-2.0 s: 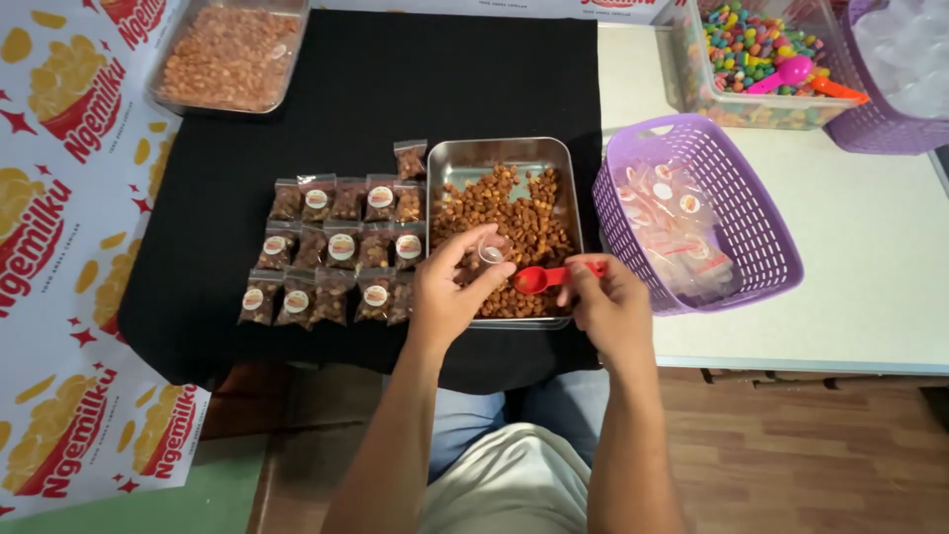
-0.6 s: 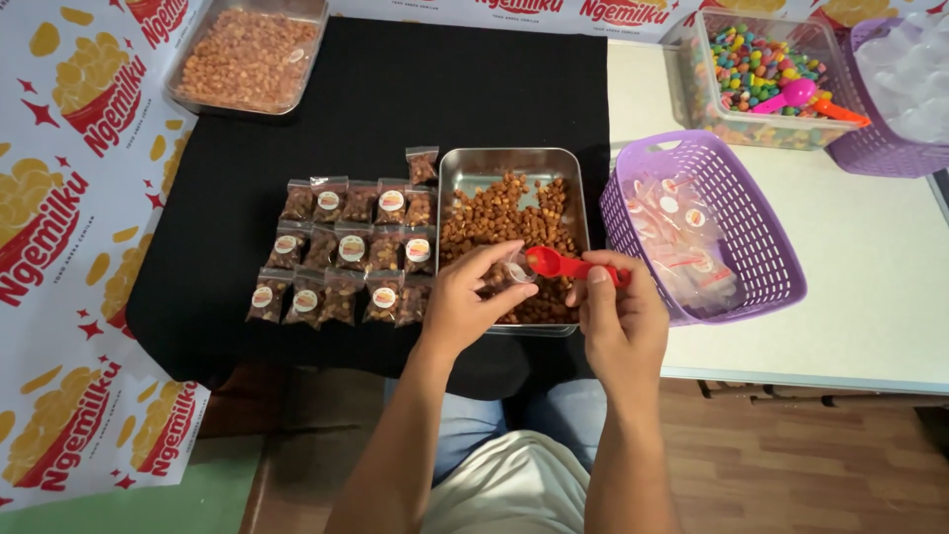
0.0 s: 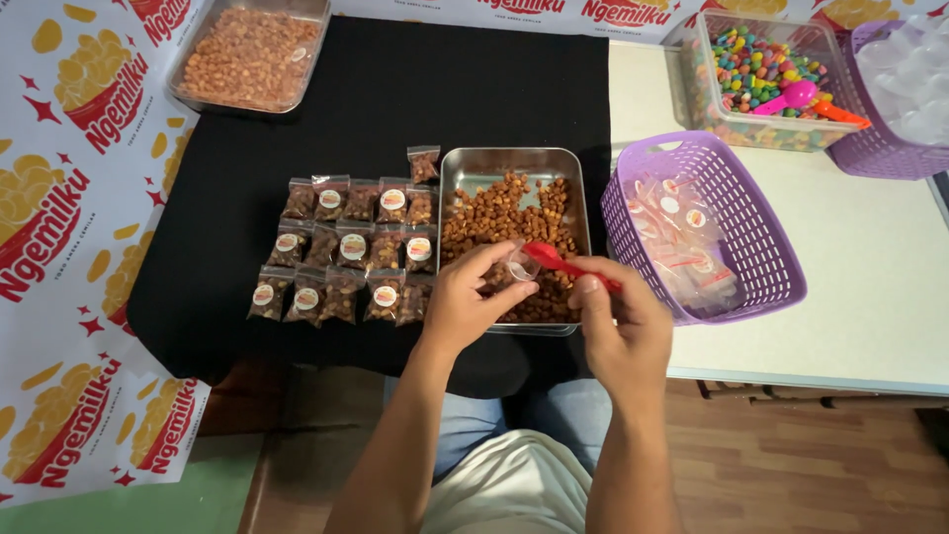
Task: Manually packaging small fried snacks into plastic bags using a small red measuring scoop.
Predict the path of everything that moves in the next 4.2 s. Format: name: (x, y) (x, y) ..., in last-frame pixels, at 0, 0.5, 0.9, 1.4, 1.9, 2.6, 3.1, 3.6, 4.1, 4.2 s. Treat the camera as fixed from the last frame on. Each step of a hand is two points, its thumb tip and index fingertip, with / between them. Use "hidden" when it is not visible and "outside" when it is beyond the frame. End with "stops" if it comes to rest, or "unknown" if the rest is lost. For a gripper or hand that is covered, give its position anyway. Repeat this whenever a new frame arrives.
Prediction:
red measuring scoop: (565, 267) (572, 304) (567, 315) (565, 288) (541, 300) (560, 277) (551, 252) (567, 253) (543, 263) (543, 263)
small clear plastic bag: (509, 271) (486, 256) (485, 256) (486, 255) (487, 254) (488, 256) (489, 254) stops
left hand: (535, 285)/(518, 241) (508, 262)/(495, 228) (510, 260)/(495, 228) (511, 263)/(497, 229) (511, 261)/(496, 228) (513, 264)/(499, 230) (513, 262)/(499, 228) (513, 261)/(499, 229) (506, 256)/(494, 226) (506, 255)/(494, 225)
right hand: (590, 277)/(576, 260) (578, 310)/(570, 300) (571, 323)/(563, 314) (578, 294)/(568, 284) (544, 308)/(537, 298) (571, 274)/(559, 265) (561, 246)/(551, 243) (590, 252)/(570, 245) (563, 259)/(545, 259) (564, 258)/(545, 257)

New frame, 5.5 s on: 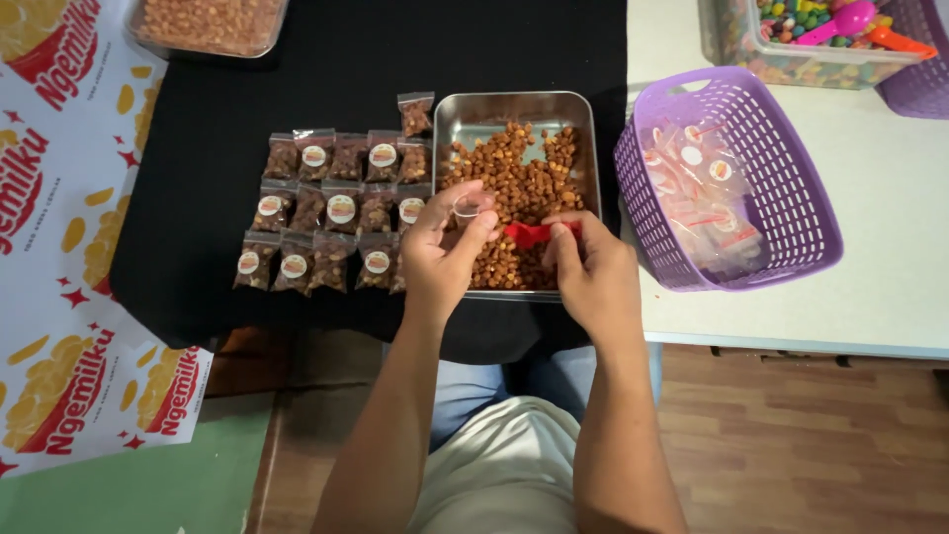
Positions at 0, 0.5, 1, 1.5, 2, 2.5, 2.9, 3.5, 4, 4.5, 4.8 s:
red measuring scoop: (541, 233) (568, 223) (547, 231) (549, 233) (581, 211) (563, 222) (562, 227) (564, 237) (563, 231) (596, 217) (592, 221)
small clear plastic bag: (467, 214) (468, 215) (470, 215) (477, 215) (487, 232) (494, 239) (499, 241) (506, 246) (509, 242) (474, 219) (462, 223)
left hand: (491, 216)/(478, 185) (493, 217)/(478, 186) (493, 218)/(480, 186) (502, 225)/(482, 188) (525, 244)/(504, 199) (529, 252)/(512, 202) (530, 255)/(515, 208) (534, 259)/(521, 210) (535, 259)/(520, 204) (479, 223)/(466, 170) (491, 228)/(463, 173)
right hand: (558, 227)/(542, 226) (600, 216)/(579, 214) (570, 225)/(553, 226) (576, 227)/(554, 223) (622, 204)/(604, 193) (593, 217)/(570, 206) (592, 220)/(568, 212) (596, 232)/(574, 221) (593, 230)/(572, 218) (631, 222)/(612, 204) (621, 226)/(606, 211)

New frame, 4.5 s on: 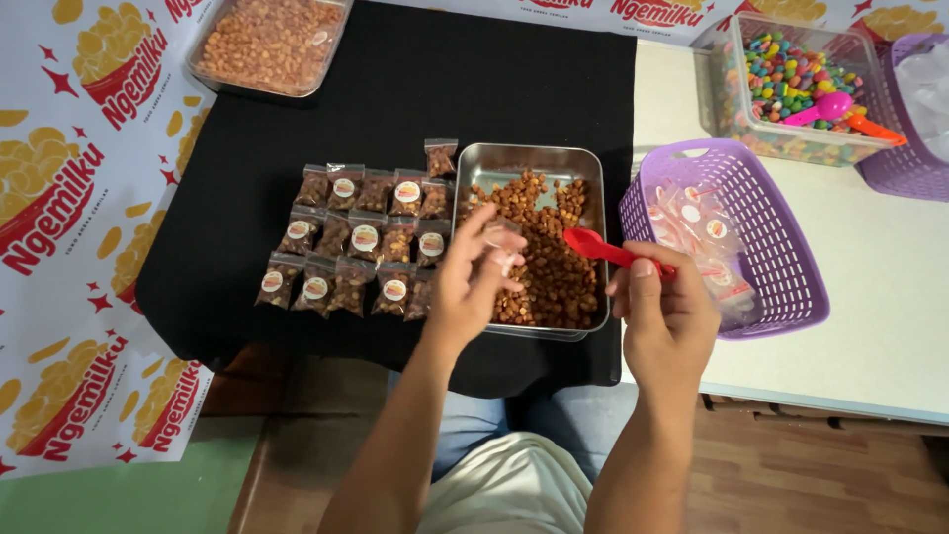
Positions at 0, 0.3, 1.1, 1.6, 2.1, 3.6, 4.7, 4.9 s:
red measuring scoop: (612, 254) (607, 258) (616, 268) (616, 268) (600, 269) (575, 222) (568, 211) (575, 215)
left hand: (501, 253)/(493, 204) (510, 259)/(488, 208) (512, 255)/(503, 206) (526, 266)/(520, 224) (527, 274)/(518, 225) (535, 262)/(524, 249) (526, 264)/(509, 209) (536, 272)/(509, 210)
right hand: (644, 260)/(627, 242) (634, 263)/(620, 249) (641, 269)/(625, 259) (640, 271)/(624, 259) (618, 268)/(604, 263) (583, 220)/(569, 216) (586, 205)/(569, 206) (600, 210)/(578, 210)

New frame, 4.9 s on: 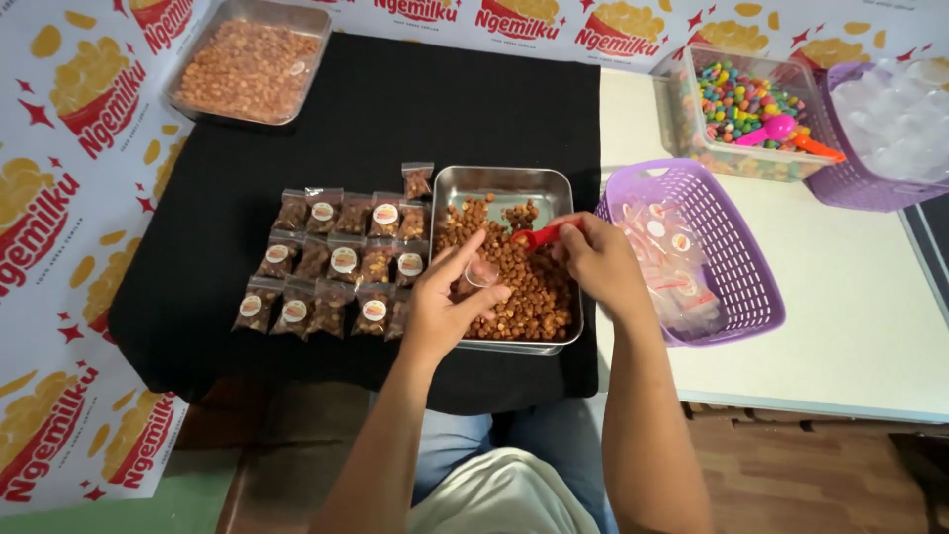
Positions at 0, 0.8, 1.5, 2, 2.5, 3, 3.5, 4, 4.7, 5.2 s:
red measuring scoop: (543, 234) (551, 207) (523, 212) (532, 213) (497, 201) (517, 199) (540, 221) (530, 236) (527, 237) (521, 240)
small clear plastic bag: (474, 277) (465, 270) (456, 268) (461, 268) (443, 265) (461, 266) (478, 266) (484, 268) stops
left hand: (506, 289)/(479, 231) (493, 280)/(473, 234) (485, 273)/(465, 230) (492, 275)/(472, 232) (471, 267)/(452, 230) (490, 272)/(468, 231) (509, 277)/(479, 229) (513, 280)/(492, 237) stops
right hand: (566, 229)/(546, 229) (560, 209)/(551, 204) (533, 196)/(524, 209) (551, 198)/(536, 205) (513, 187)/(501, 193) (540, 183)/(526, 191) (566, 196)/(546, 203) (550, 218)/(529, 229) (551, 222)/(527, 228) (546, 225)/(518, 230)

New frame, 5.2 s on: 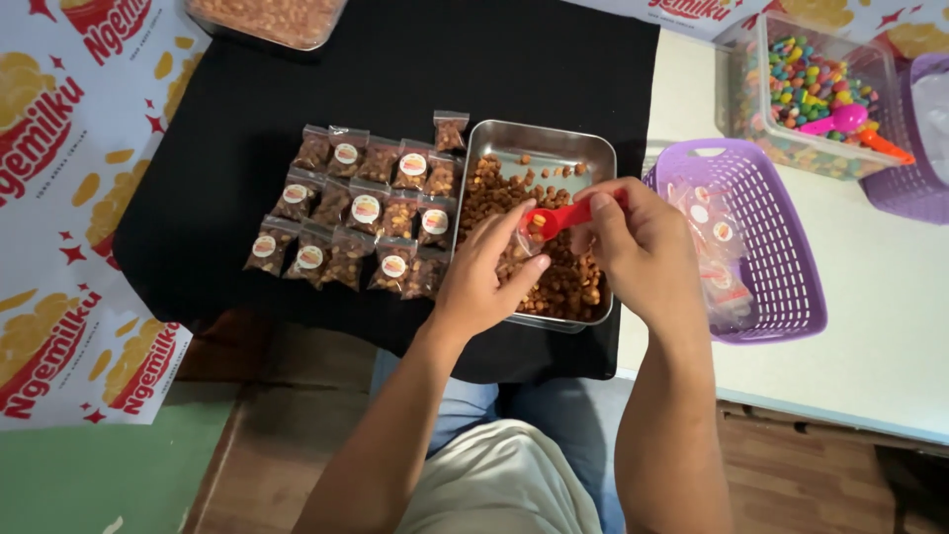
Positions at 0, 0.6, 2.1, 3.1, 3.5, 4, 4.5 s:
red measuring scoop: (571, 215) (568, 206) (608, 234) (614, 239) (584, 241) (594, 219) (584, 226)
small clear plastic bag: (519, 246) (519, 238) (504, 229) (497, 238) (494, 238) (508, 235) (513, 237)
left hand: (544, 257)/(534, 202) (536, 251)/(519, 197) (515, 232)/(510, 202) (539, 252)/(512, 194) (506, 237)/(514, 196) (532, 248)/(520, 190) (540, 255)/(521, 193)
right hand: (602, 202)/(569, 204) (608, 195)/(575, 194) (644, 234)/(625, 224) (637, 232)/(622, 232) (602, 235)/(587, 236) (608, 219)/(594, 217) (599, 221)/(584, 222)

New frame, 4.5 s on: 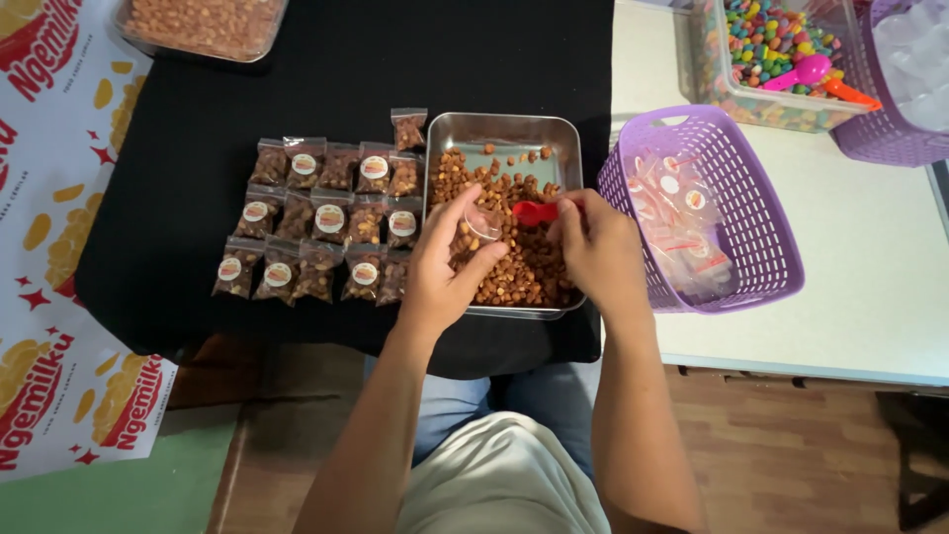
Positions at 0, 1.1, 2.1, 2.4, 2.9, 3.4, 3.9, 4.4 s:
red measuring scoop: (547, 212) (570, 219) (551, 226) (584, 227) (559, 239) (542, 246) (555, 246) (578, 241)
small clear plastic bag: (474, 231) (487, 243) (488, 245) (465, 233) (466, 231) (467, 233) (469, 234) (494, 249)
left hand: (504, 247)/(477, 186) (519, 263)/(499, 211) (516, 262)/(497, 212) (492, 247)/(475, 205) (489, 240)/(476, 203) (490, 241)/(476, 201) (493, 242)/(479, 203) (516, 264)/(505, 212)
right hand: (561, 205)/(548, 207) (610, 209)/(580, 205) (586, 220)/(558, 214) (614, 227)/(599, 217) (583, 238)/(569, 231) (561, 241)/(543, 241) (589, 242)/(566, 237) (620, 242)/(599, 229)

